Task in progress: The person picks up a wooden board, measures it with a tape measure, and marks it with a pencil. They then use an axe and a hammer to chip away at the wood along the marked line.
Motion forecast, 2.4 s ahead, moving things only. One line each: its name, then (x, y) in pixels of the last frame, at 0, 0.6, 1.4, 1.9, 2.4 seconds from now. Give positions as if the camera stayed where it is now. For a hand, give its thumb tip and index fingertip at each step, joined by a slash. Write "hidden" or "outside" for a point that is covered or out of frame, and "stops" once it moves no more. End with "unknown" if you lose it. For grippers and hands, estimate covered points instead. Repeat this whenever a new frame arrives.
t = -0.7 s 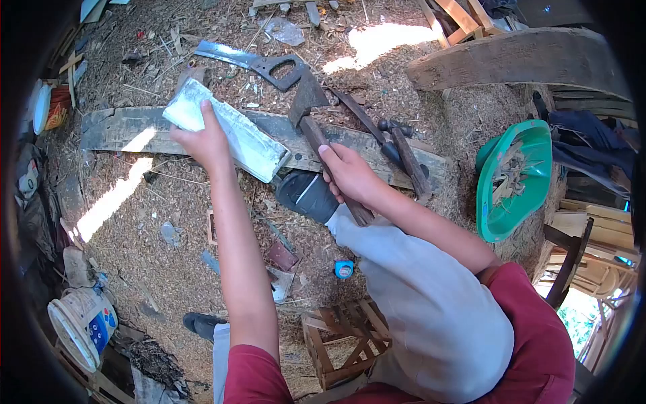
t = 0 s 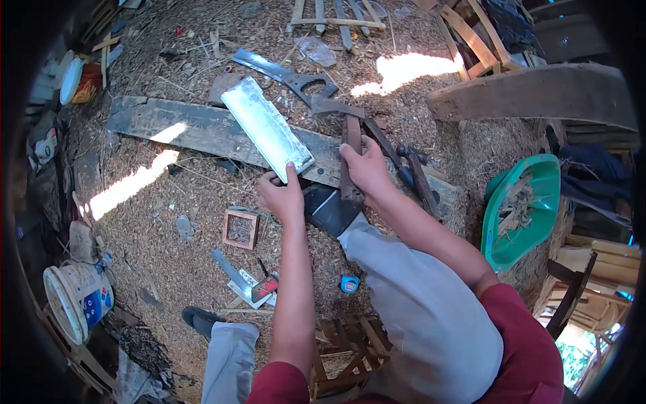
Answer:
pale rectangular wooden board: (268, 129) (249, 154) hidden hidden hidden
left hand: (292, 165)/(275, 174) (248, 196)/(240, 195) unknown
right hand: (342, 144)/(353, 136) (328, 154)/(350, 126) unknown

